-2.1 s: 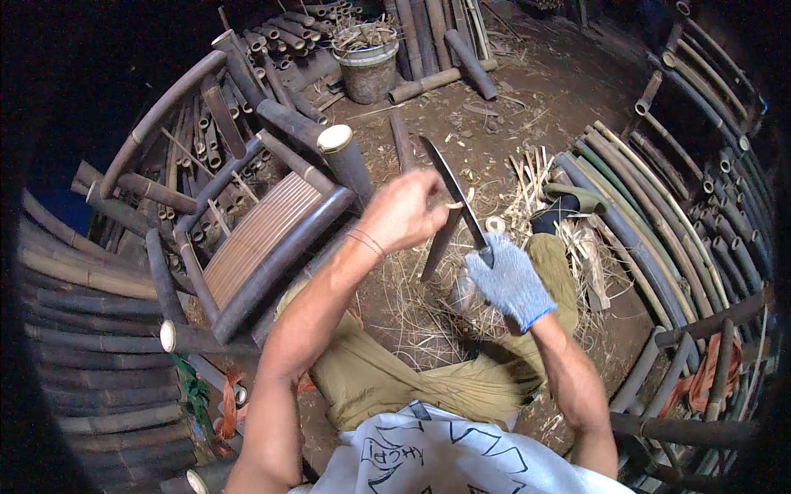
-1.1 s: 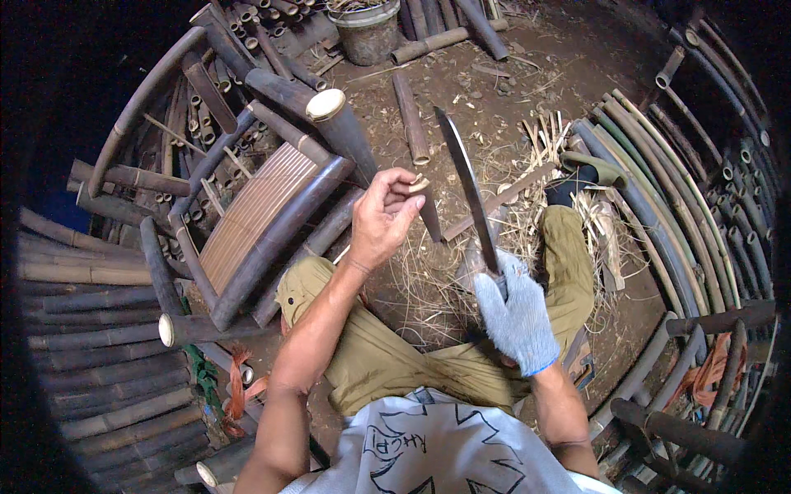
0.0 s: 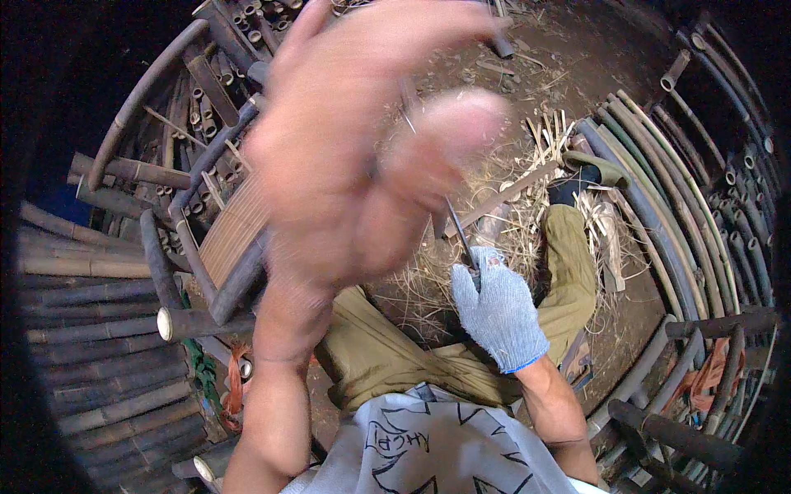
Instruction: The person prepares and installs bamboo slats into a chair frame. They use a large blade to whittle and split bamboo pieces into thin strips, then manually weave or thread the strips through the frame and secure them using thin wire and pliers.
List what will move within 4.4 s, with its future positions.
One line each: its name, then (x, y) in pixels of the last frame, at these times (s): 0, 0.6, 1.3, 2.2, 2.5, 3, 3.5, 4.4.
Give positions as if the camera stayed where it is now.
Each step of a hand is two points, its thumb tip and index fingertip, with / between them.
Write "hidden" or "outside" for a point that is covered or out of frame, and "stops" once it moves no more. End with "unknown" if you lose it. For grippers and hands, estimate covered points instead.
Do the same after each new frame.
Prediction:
large machete blade: (455, 222) (470, 201) (479, 183) (442, 177) (486, 124) (380, 230) (388, 189) (379, 174)
flat bamboo slat: (427, 214) (424, 210) (347, 211) (446, 199) (436, 247) (401, 158) (395, 179) (379, 219)
flat bamboo slat: hidden (452, 214) (460, 194) stops
left hand: (471, 126)/(457, 84) (482, 145)/(456, 101) (293, 272)/(295, 266) (409, 299)/(410, 277) (375, 360)/(379, 342) (384, 249)/(398, 268) (377, 298)/(379, 271) (345, 349)/(347, 322)
right hand: (456, 272)/(471, 263) (481, 230)/(501, 226) (498, 239)/(508, 221) (464, 223)/(486, 224) (509, 167)/(525, 182) (429, 268)/(448, 255) (418, 227)/(439, 220) (402, 221)/(426, 216)

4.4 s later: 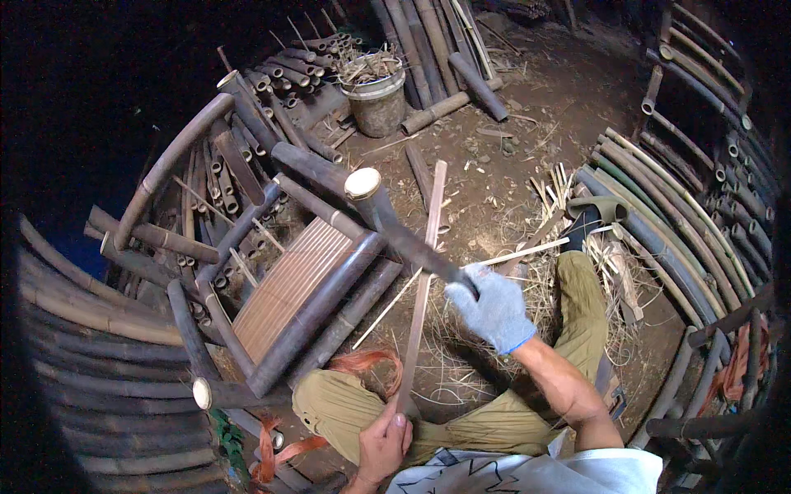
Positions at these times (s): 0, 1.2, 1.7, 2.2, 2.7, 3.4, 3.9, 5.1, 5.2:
large machete blade: (420, 253) (460, 217) (406, 307) (464, 221) (475, 221) (415, 273) (416, 284) (429, 227) (420, 247)
flat bamboo slat: (421, 294) (454, 303) (426, 262) (462, 292) (271, 280) (414, 306) (417, 321) (415, 350) (423, 342)
left hand: (400, 413)/(399, 390) (411, 408)/(427, 387) (417, 342)/(431, 342) (438, 399)/(437, 372) (372, 358)/(371, 343) (409, 356)/(419, 350) (410, 378)/(412, 363) (407, 409)/(405, 382) (400, 424)/(400, 398)
right hand: (446, 294)/(464, 287) (496, 257)/(510, 258) (455, 333)/(476, 321) (490, 263)/(506, 263) (481, 263)/(485, 268) (460, 304)/(478, 296) (455, 308)/(477, 300) (471, 257)/(485, 256) (489, 231)/(499, 231)

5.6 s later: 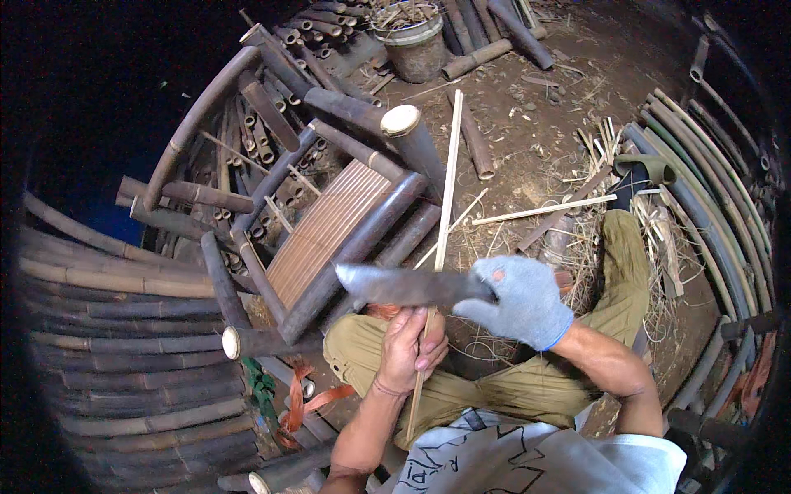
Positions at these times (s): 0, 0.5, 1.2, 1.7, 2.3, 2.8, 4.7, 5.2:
large machete blade: (410, 287) (552, 113) (480, 175) (546, 212) (559, 248) (560, 248) hidden hidden
flat bamboo slat: (440, 253) (449, 302) (471, 299) (278, 241) (299, 204) (293, 198) (294, 210) (294, 210)
left hand: (418, 307)/(435, 283) (418, 368)/(437, 343) (449, 354)/(456, 330) (280, 239)/(286, 230) (293, 212)/(294, 212) (285, 210)/(290, 214) (321, 205)/(325, 200) (327, 202)/(331, 205)
right hand: (461, 302)/(490, 282) (557, 172)/(567, 183) (520, 219)/(538, 216) (550, 241)/(562, 231) (563, 280)/(575, 266) (561, 282)/(576, 266) (299, 85)/(305, 83) (334, 186)/(334, 185)

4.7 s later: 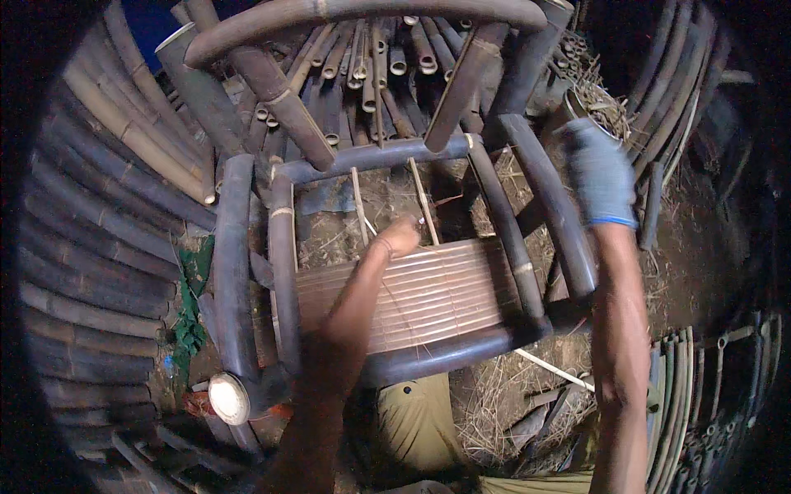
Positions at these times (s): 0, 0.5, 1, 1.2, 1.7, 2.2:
flat bamboo slat: (414, 252) (414, 252) (414, 252) (414, 252) (401, 256) (395, 254)
thin copper wire: (395, 306) (392, 323) (391, 319) (668, 303) (586, 294) (437, 275)
left hand: (411, 233)/(414, 227) (426, 244)/(425, 247) (428, 227)/(429, 227) (433, 227)/(426, 221) (436, 253)/(431, 260) (437, 252)/(433, 256)
right hand: (566, 142)/(567, 142) (449, 236)/(445, 230) (685, 279)/(681, 270) (759, 334)/(760, 324) (472, 283)/(500, 244) (539, 136)/(513, 163)

